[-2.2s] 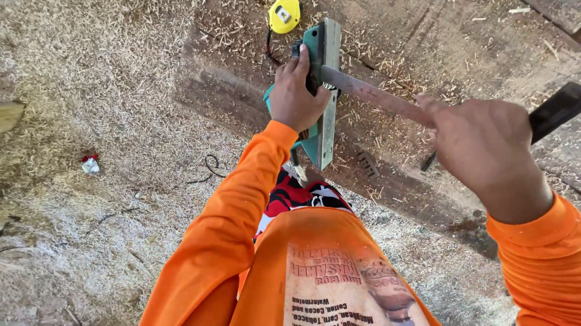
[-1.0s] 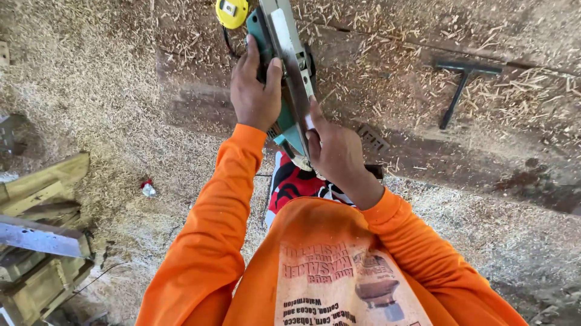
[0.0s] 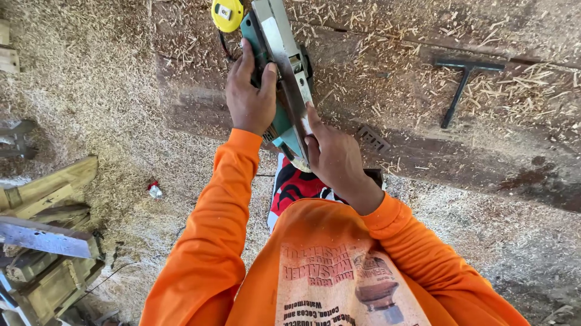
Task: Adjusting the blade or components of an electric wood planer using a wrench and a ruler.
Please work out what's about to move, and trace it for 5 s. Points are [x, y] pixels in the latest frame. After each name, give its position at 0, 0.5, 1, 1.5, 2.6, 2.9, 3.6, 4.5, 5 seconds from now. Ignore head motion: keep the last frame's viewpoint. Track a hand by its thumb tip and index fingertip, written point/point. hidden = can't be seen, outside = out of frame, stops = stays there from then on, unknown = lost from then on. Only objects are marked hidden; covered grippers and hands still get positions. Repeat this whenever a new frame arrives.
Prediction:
metal try square: [294, 98] [295, 96] [357, 49] [346, 32] [286, 84] [288, 93] [290, 95] stops
right hand: [309, 139]/[311, 103] [311, 138]/[312, 102] [329, 70]/[337, 75] [316, 47]/[319, 51] [302, 131]/[304, 81] [307, 132]/[305, 90] [307, 136]/[307, 95] [307, 141]/[311, 100] [307, 140]/[311, 101]

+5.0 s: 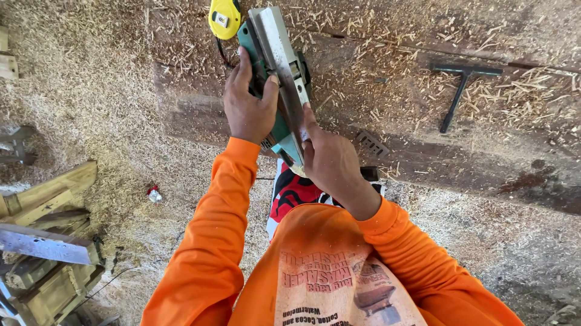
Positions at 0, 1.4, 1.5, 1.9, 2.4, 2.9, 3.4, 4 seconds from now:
teal electric planer: [277, 89] [278, 90] [279, 90] [277, 86] [280, 95] [290, 105] [284, 104] [270, 87]
metal try square: [291, 103] [308, 101] [306, 98] [291, 94] [287, 99] [300, 104] [295, 104] [285, 98]
left hand: [271, 79]/[240, 47] [272, 80]/[236, 47] [272, 79]/[238, 47] [265, 76]/[235, 44] [248, 25]/[256, 53] [272, 36]/[281, 56] [266, 36]/[271, 51] [266, 76]/[237, 46]
right hand: [307, 145]/[310, 106] [320, 137]/[322, 100] [319, 139]/[320, 100] [307, 140]/[306, 100] [300, 138]/[300, 104] [307, 140]/[311, 106] [305, 142]/[309, 105] [298, 138]/[298, 99]

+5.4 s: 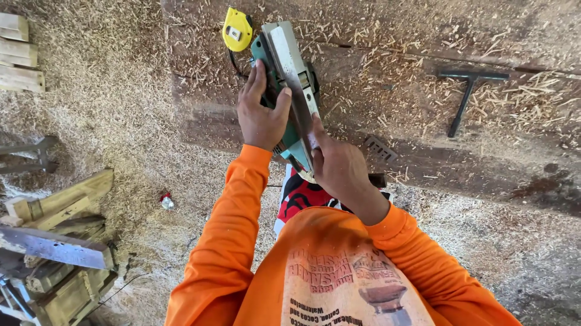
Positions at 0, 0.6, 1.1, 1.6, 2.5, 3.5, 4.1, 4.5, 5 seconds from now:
metal try square: [300, 110] [318, 109] [318, 109] [370, 67] [348, 62] [312, 103] [311, 102] [411, 47] [429, 35]
black T-handle wrench: [466, 96] [466, 96] [466, 96] [466, 96] [466, 96] [466, 96] [466, 96] [466, 96] [458, 113]
right hand: [316, 151]/[318, 115] [328, 145]/[330, 110] [328, 147]/[332, 111] [350, 85]/[360, 81] [342, 73]/[350, 69] [321, 138]/[324, 101] [319, 143]/[324, 105] [409, 51]/[413, 33] [463, 93]/[476, 86]

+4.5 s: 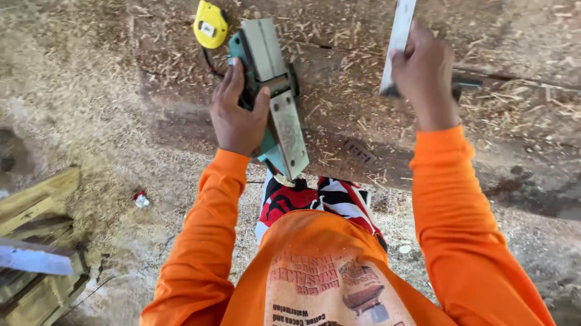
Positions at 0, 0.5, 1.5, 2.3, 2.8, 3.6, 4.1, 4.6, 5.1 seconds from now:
teal electric planer: [271, 100] [278, 105] [277, 109] [274, 109] [274, 109] [275, 111] [272, 112] [277, 110] [277, 111]
metal try square: [398, 45] [418, 32] stops
black T-handle wrench: [457, 92] [445, 113] [325, 130] [317, 122] [312, 123] [305, 124] [300, 128] [325, 124] [324, 117]
left hand: [264, 91]/[235, 58] [273, 98]/[250, 55] [272, 101]/[257, 55] stops
right hand: [396, 50]/[400, 31] [448, 92]/[460, 85] [327, 138]/[318, 114] [334, 141]/[303, 115] [314, 135]/[313, 113] [323, 141]/[300, 117] [304, 142]/[297, 115] [329, 132]/[322, 114] [341, 124]/[316, 113]

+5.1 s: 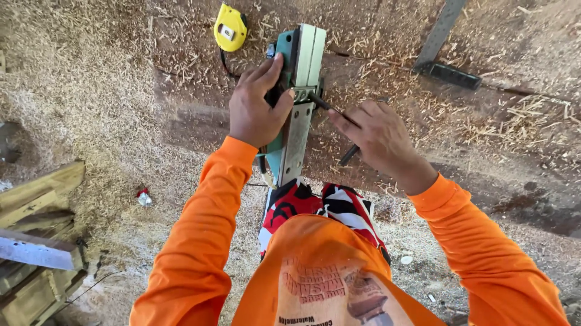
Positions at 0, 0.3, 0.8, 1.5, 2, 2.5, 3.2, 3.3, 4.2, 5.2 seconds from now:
teal electric planer: [292, 105] [291, 103] [290, 106] [267, 93] stops
black T-handle wrench: [340, 114] [339, 116] [338, 118] [349, 132] [341, 105] [338, 108] stops
left hand: [289, 93]/[278, 53] [289, 94]/[277, 53] [288, 95]/[276, 55] [359, 170]/[365, 106] [365, 146]/[364, 85] [367, 141]/[367, 97] [366, 146]/[369, 99] [366, 144]/[366, 101] [366, 163]/[365, 98] [363, 164]/[365, 104]
right hand: [354, 124]/[330, 111] [338, 127]/[330, 108] [339, 129]/[332, 113] [343, 125]/[346, 113] [356, 131]/[364, 103] [350, 130]/[363, 107] [344, 139]/[359, 114] [345, 143]/[359, 119] [373, 126]/[367, 97] [350, 138]/[355, 113]

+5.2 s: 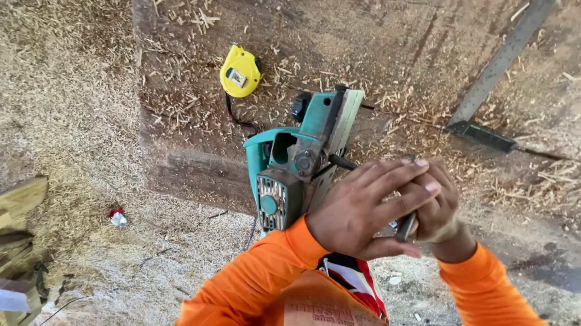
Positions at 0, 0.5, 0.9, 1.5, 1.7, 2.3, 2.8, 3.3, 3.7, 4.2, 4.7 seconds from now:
teal electric planer: [302, 161] [302, 161] [302, 161] [302, 161] [302, 161] [316, 166] [327, 160] [319, 155] [316, 151] [314, 150] [322, 158]
black T-handle wrench: [381, 178] [377, 180] [374, 178] [375, 183] [375, 185] [500, 195] stops
small slotted metal plate: [398, 220] [398, 220] [398, 220] [398, 220] [398, 220] [398, 220] [410, 216] [439, 205] [511, 222] [491, 223] [484, 231]
left hand: [419, 262]/[427, 188] [427, 249]/[429, 185] [425, 242]/[430, 182] [423, 233]/[428, 187] [426, 230]/[427, 195] [323, 157]/[293, 114] [325, 153]/[310, 105] [322, 144]/[302, 101] [314, 145]/[298, 101] [311, 146]/[298, 101] [321, 145]/[299, 99]
right hand: [397, 217]/[401, 179] [410, 225]/[400, 176] [422, 223]/[405, 179] [423, 217]/[404, 179] [421, 207]/[406, 210] [459, 201]/[473, 190] [389, 209]/[402, 203] [414, 200]/[416, 197] [481, 210]/[490, 201] [473, 210]/[471, 200] [454, 215]/[457, 209]

